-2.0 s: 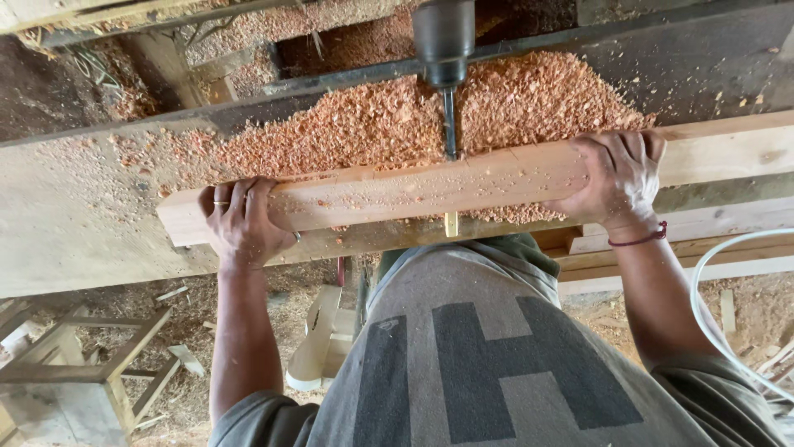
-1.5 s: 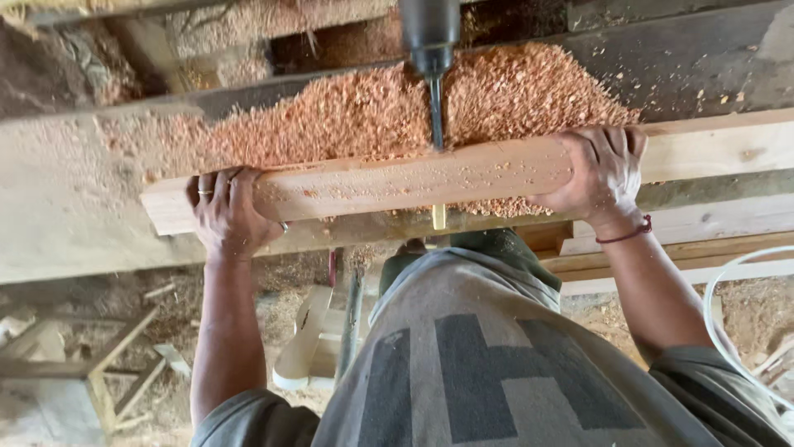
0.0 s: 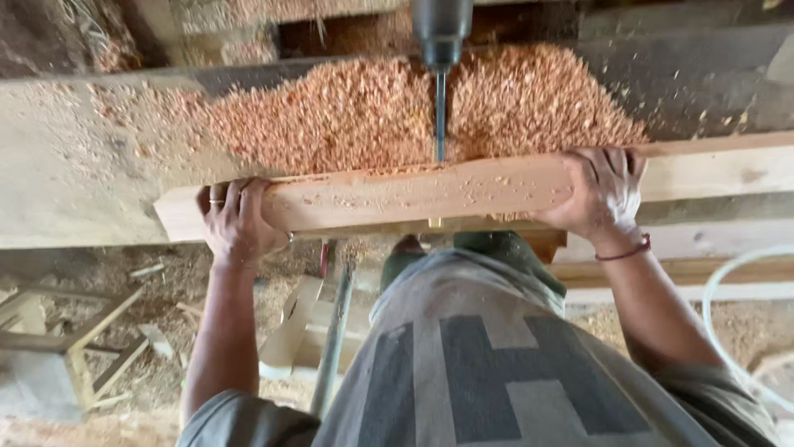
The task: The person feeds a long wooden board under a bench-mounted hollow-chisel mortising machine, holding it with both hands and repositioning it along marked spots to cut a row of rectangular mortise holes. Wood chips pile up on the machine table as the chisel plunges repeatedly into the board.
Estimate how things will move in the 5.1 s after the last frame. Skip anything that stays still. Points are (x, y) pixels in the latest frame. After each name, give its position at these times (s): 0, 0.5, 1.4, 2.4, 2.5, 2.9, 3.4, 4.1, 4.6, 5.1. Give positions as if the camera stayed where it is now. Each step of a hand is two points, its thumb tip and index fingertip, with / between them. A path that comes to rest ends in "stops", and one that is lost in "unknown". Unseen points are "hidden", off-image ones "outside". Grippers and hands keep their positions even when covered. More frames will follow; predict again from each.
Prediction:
long pale wooden board: (496, 185) (499, 177) (499, 166) (498, 162) (503, 161) (498, 162) (513, 160) (541, 166) (548, 165) (554, 159)
left hand: (265, 192)/(261, 176) (265, 187)/(263, 173) (263, 182)/(264, 160) (260, 172)/(257, 155) (250, 170)/(254, 156) (256, 174)/(243, 158) (179, 165)/(120, 145) (170, 135)/(181, 159) (184, 136)/(190, 159) (203, 139)/(205, 157)
right hand: (519, 200)/(561, 153) (524, 192)/(567, 150) (520, 189)/(565, 138) (521, 182)/(565, 134) (523, 179)/(564, 134) (510, 185)/(550, 134) outside outside outside outside

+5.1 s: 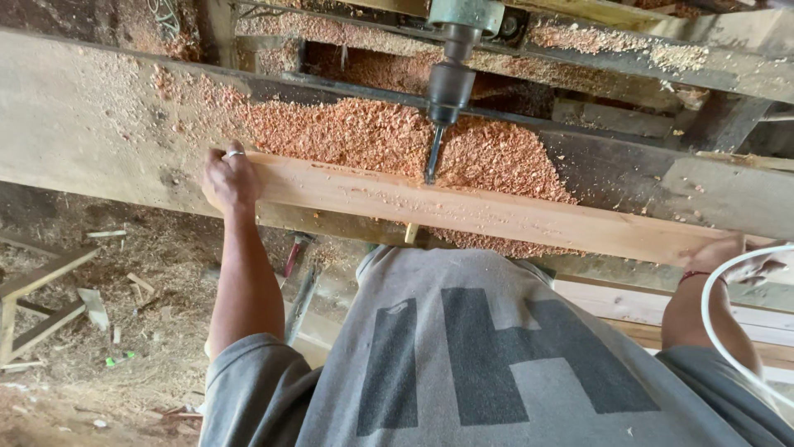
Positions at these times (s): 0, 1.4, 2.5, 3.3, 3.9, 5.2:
long pale wooden board: (506, 216) (505, 212) (487, 206) (517, 206) (480, 201) (476, 201)
left hand: (231, 135)/(226, 149) (220, 124)/(231, 151) (198, 113)/(203, 129) (245, 130)/(250, 157) (178, 101)/(193, 124) (197, 95)/(206, 133)
right hand: (764, 229)/outside (763, 218)/(767, 210) (745, 206)/(745, 204) outside (744, 203)/(790, 226) (752, 207)/(745, 206)

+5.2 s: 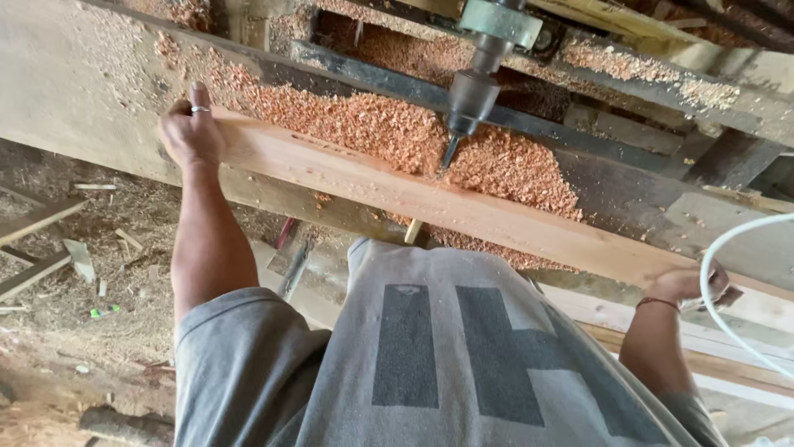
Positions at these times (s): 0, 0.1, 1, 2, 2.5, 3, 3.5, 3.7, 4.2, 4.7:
long pale wooden board: (478, 217) (457, 209) (503, 220) (464, 241) (451, 231) (445, 232) (444, 230) (444, 227) stops
left hand: (200, 74)/(207, 114) (175, 57)/(187, 98) (240, 86)/(250, 127) (153, 119)/(130, 118) (321, 209)/(326, 171) (315, 194)/(322, 176) (316, 187)/(330, 173) (321, 189)/(336, 172) (327, 184)/(336, 170) (320, 187)/(339, 170)
right hand: (745, 255)/(738, 252) (736, 251)/(733, 252) (781, 259)/(791, 266) (660, 260)/(672, 254) (487, 267)/(521, 226) (473, 260)/(513, 234) (477, 259)/(522, 235) (482, 259)/(528, 235) stops

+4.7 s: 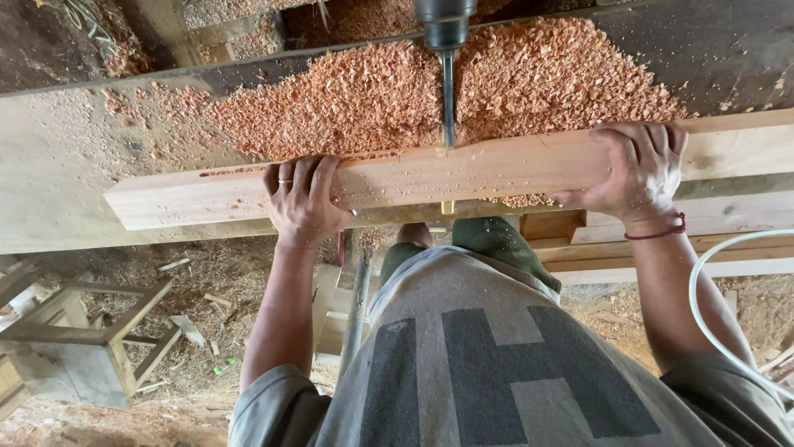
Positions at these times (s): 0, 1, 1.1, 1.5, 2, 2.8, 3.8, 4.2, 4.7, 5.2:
long pale wooden board: (479, 169) (483, 165) (482, 161) (479, 152) (485, 181) (415, 185) (421, 179) (420, 175) (414, 156) (435, 183)
left hand: (324, 183)/(333, 155) (326, 181)/(333, 149) (326, 174)/(332, 145) (323, 157)/(327, 132) (321, 195)/(326, 178) (255, 203)/(259, 173) (257, 196)/(257, 169) (249, 189)/(255, 163) (238, 164)/(246, 140) (266, 198)/(265, 175)
right hand: (548, 188)/(599, 138) (549, 185)/(603, 131) (550, 181)/(604, 127) (549, 170)/(604, 116) (567, 200)/(609, 140) (525, 192)/(563, 144) (525, 185)/(563, 142) (524, 187)/(565, 139) (520, 171)/(566, 120) (532, 196)/(564, 147)

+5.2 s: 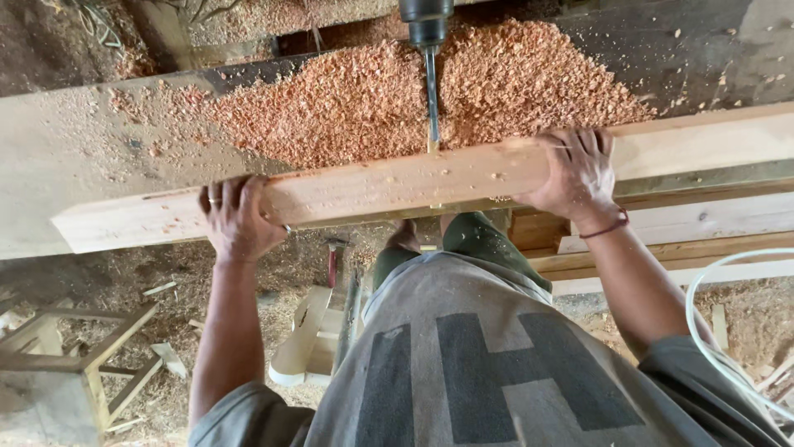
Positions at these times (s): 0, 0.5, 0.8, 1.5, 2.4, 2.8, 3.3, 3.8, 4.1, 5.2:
long pale wooden board: (422, 180) (467, 177) (468, 175) (467, 169) (463, 159) (458, 152) (461, 169) (461, 164) (454, 153) (451, 178)
left hand: (260, 198)/(260, 174) (317, 202)/(320, 171) (318, 200)/(321, 167) (316, 191)/(321, 161) (308, 176)/(317, 146) (305, 167)/(314, 134) (311, 188)/(318, 159) (313, 183)/(318, 152) (306, 172)/(314, 143) (307, 192)/(312, 169)
right hand: (513, 192)/(540, 143) (532, 190)/(558, 141) (533, 186)/(562, 139) (528, 187)/(569, 132) (533, 176)/(571, 124) (529, 174)/(574, 117) (532, 183)/(570, 133) (535, 180)/(574, 124) (532, 170)/(570, 110) (522, 190)/(562, 139)

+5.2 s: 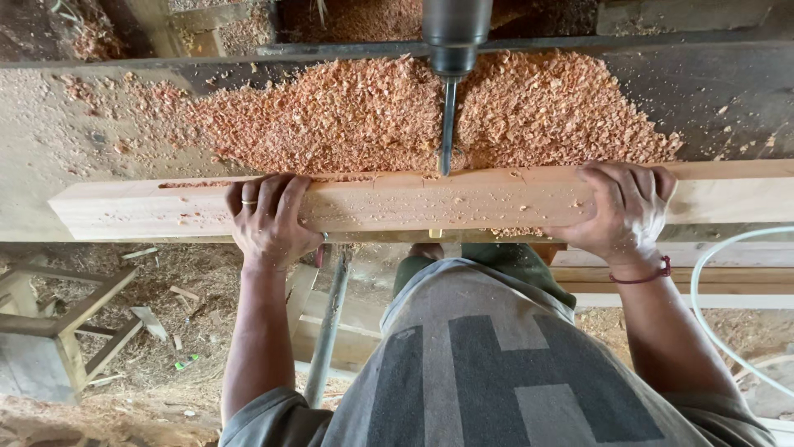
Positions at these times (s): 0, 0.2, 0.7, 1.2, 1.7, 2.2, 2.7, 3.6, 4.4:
long pale wooden board: (457, 201) (459, 199) (461, 194) (461, 179) (461, 194) (463, 191) (464, 181) (459, 203) (452, 199)
left hand: (296, 197)/(303, 175) (294, 202)/(303, 177) (288, 193)/(302, 169) (282, 177)/(297, 148) (290, 197)/(302, 171) (296, 190)/(304, 164) (291, 179)/(301, 155) (294, 209)/(302, 181) (282, 204)/(295, 173)
right hand: (531, 222)/(584, 173) (531, 223)/(583, 174) (535, 220)/(588, 170) (535, 209)/(592, 152) (533, 211)/(583, 168) (538, 215)/(590, 164) (532, 201)/(592, 152) (531, 216)/(576, 174) (527, 209)/(573, 170)

